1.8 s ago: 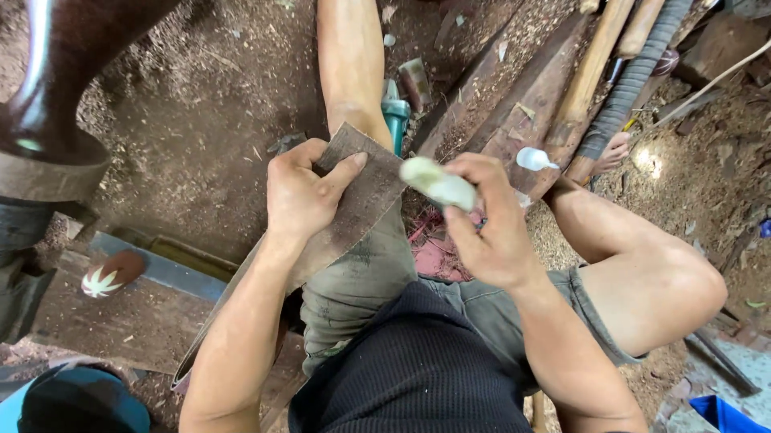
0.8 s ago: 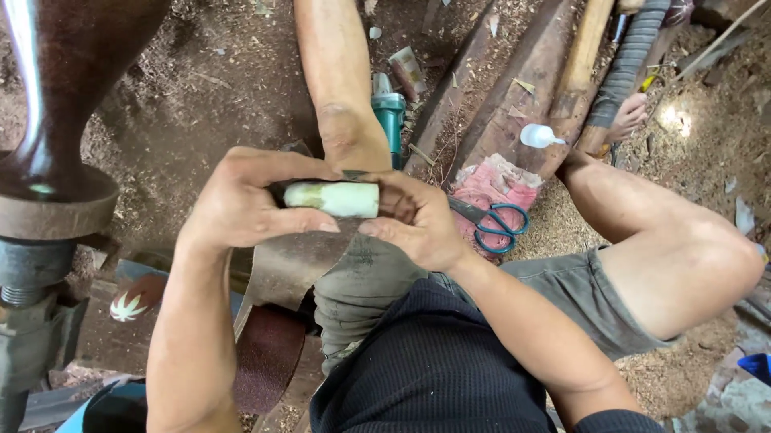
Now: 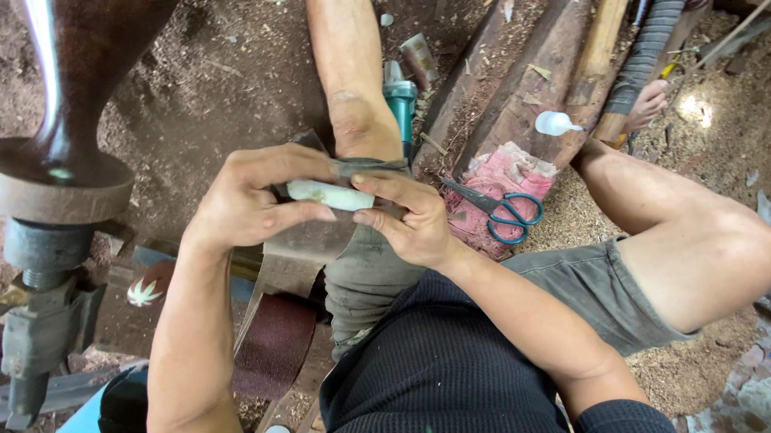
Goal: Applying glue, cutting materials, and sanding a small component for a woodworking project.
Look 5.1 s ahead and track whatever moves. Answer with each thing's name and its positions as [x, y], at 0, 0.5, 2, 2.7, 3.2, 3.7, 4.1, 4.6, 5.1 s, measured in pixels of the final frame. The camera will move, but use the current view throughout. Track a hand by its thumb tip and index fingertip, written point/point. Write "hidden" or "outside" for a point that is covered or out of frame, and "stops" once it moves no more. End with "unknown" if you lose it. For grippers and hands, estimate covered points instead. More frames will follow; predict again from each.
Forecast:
long sandpaper strip: [295, 259] [297, 259] [325, 288] [330, 290] [333, 274] [340, 272] [349, 260] [343, 261] [329, 260]
left hand: [329, 216]/[328, 160] [327, 211]/[330, 200] [362, 236]/[376, 202] [383, 210]/[387, 202] [369, 220]/[377, 210] [371, 208]/[391, 193] [373, 206]/[390, 191] [348, 205]/[363, 194] [357, 190]/[360, 168]
right hand: [361, 217]/[358, 181] [355, 211]/[342, 178] [380, 251]/[373, 229] [396, 233]/[410, 203] [378, 238]/[399, 213] [374, 232]/[393, 202] [382, 220]/[391, 195] [385, 221]/[387, 197] [383, 212]/[396, 183]

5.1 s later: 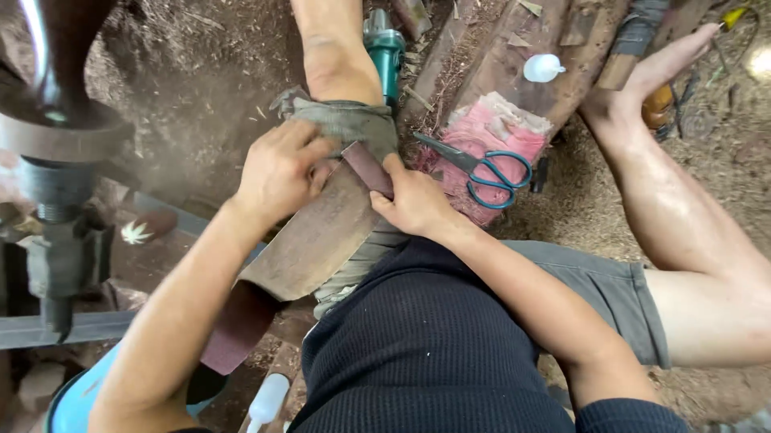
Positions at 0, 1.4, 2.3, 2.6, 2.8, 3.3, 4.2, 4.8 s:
long sandpaper strip: [313, 241] [377, 226] [354, 271] [356, 287] [356, 289] [361, 298] [363, 289] [363, 290]
teal pencil: hidden hidden [554, 203] [356, 234] [339, 236] [365, 240] [406, 247] [353, 249]
left hand: [337, 173]/[337, 152] [386, 218]/[358, 182] [402, 186]/[396, 169] [402, 180]/[399, 182] [406, 175]/[407, 178] stops
right hand: [373, 196]/[388, 167] [704, 33]/[699, 47] [568, 221]/[561, 210] [419, 268]/[404, 252] [400, 259]/[382, 241] [396, 257]/[382, 241] [440, 270]/[434, 249] [408, 269]/[402, 249]

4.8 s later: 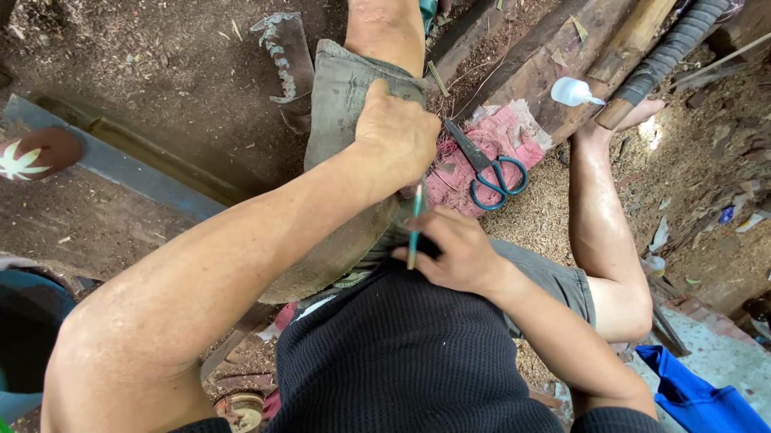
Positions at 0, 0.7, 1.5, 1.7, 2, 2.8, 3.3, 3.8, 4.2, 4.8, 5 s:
pale white sanding block: hidden hidden hidden hidden [431, 159] [485, 153] [485, 153] [467, 147] [573, 121] [577, 122] [569, 125]
long sandpaper strip: [331, 259] [326, 266] [334, 249] [332, 236] [347, 213] [396, 191] [375, 208] [370, 215] [433, 207] [412, 207] [405, 210]
teal pencil: [416, 226] [485, 187] [555, 148] [552, 118] [550, 118] [548, 115] [548, 115] [548, 115] hidden hidden hidden
teal-handled scissors: [482, 166] [482, 166] [482, 166] [482, 166] [484, 173] [480, 205] [502, 263] [495, 274] [477, 284] [474, 267] [472, 267]
left hand: [418, 146]/[412, 145] [421, 143]/[418, 147] [422, 160]/[412, 155] [427, 188]/[413, 150] [421, 155]/[449, 115] [498, 115]/[511, 94] [474, 148]/[479, 96] [452, 171]/[466, 138] [548, 151]/[556, 103] [558, 156]/[566, 106] [554, 159]/[565, 103]
right hand: [407, 249]/[406, 226] [377, 218]/[367, 203] [530, 186]/[528, 168] [525, 161]/[532, 132] [518, 173]/[532, 144] [484, 208]/[507, 167] [503, 309]/[494, 243] [500, 316]/[479, 259] [488, 352]/[452, 255] [483, 340]/[458, 230] [472, 336]/[460, 235]

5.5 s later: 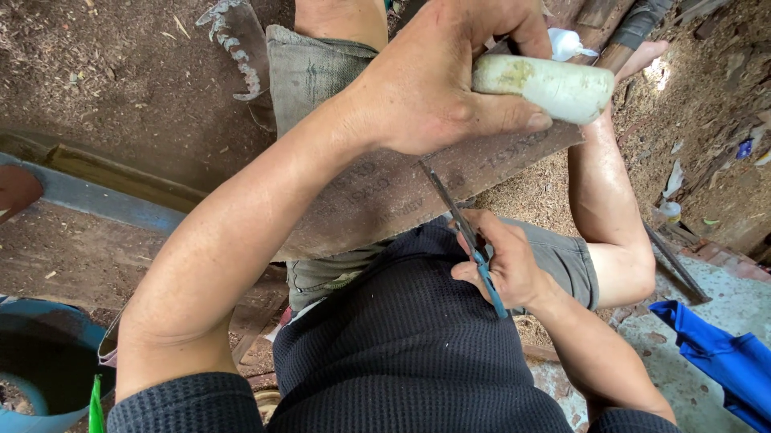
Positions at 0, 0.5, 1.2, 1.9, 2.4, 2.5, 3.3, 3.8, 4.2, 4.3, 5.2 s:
pale white sanding block: [543, 87] [545, 92] [537, 98] [548, 96] [547, 92] [548, 101] [593, 3] outside outside outside outside
long sandpaper strip: [373, 196] [370, 199] [362, 209] [345, 229] [355, 229] [356, 233] [281, 282] [281, 282] hidden hidden hidden
small maroon sandpaper piece: hidden hidden hidden hidden hidden hidden [534, 106] [720, 103] outside outside outside
teal-handled scissors: [470, 241] [465, 227] [462, 234] [457, 225] [455, 222] [456, 221] [460, 180] [503, 180] stops
left hand: [534, 125]/[539, 63] [532, 131]/[536, 68] [534, 132]/[524, 73] [543, 121]/[511, 67] [544, 121]/[513, 76] [545, 117]/[517, 75] [573, 53]/outside outside unknown
right hand: [452, 279]/[455, 221] [455, 266]/[451, 222] [443, 259]/[463, 244] [437, 249]/[455, 228] [428, 226]/[458, 228] [425, 218]/[453, 221] [447, 193]/[479, 181] [639, 163]/[697, 55] outside outside outside

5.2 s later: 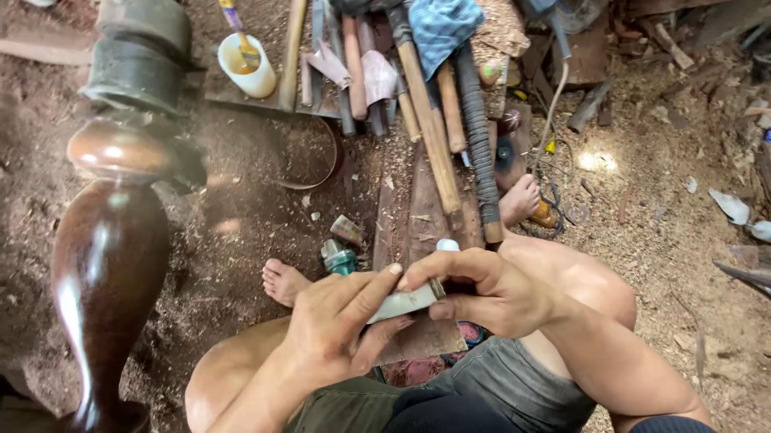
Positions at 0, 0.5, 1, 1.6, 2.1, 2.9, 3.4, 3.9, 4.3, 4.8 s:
small maroon sandpaper piece: [416, 334] [403, 328] [423, 330] [404, 341] [405, 344] [400, 342] [385, 340] [412, 336] [423, 346] [420, 341]
left hand: [402, 325]/[392, 269] [385, 330]/[379, 278] [406, 350]/[403, 311] [422, 374]/[401, 325] [426, 373]/[408, 323] [371, 363]/[387, 341] [372, 380]/[389, 327] [404, 357]/[399, 317] [392, 368]/[403, 331] [405, 365]/[404, 325]
right hand: [438, 309]/[411, 280] [408, 325]/[394, 292] [430, 361]/[415, 320] [446, 353]/[442, 331] [445, 354]/[441, 335] [442, 351]/[441, 321] [419, 361]/[426, 338] [416, 365]/[407, 309] [428, 366]/[419, 320] [425, 370]/[415, 329]

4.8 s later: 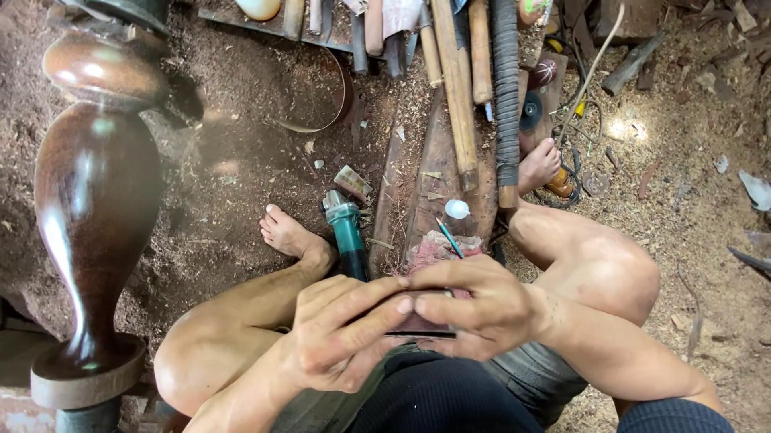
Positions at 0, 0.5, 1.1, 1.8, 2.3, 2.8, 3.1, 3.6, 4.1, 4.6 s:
pale white sanding block: hidden hidden hidden hidden [433, 293] [429, 313] [430, 318] [423, 310] [391, 295] [389, 293]
small maroon sandpaper piece: [422, 316] [421, 321] [413, 319] [421, 302] [396, 293] [392, 314] [387, 311] [382, 307] [379, 288] [379, 287]
left hand: [403, 339]/[406, 299] [404, 350]/[406, 336] [400, 347]/[405, 335] [392, 328]/[387, 304] [378, 322]/[385, 268] [378, 330]/[391, 288] [380, 333]/[391, 286] [372, 327]/[383, 279] [357, 338]/[365, 266] [357, 323]/[362, 276]
right hand: [424, 346]/[418, 304] [432, 345]/[432, 307] [432, 341]/[420, 306] [435, 321]/[424, 285] [412, 316]/[405, 266] [443, 339]/[419, 285] [431, 310]/[418, 291] [418, 363]/[400, 279] [411, 309]/[415, 255] [411, 314]/[410, 256]

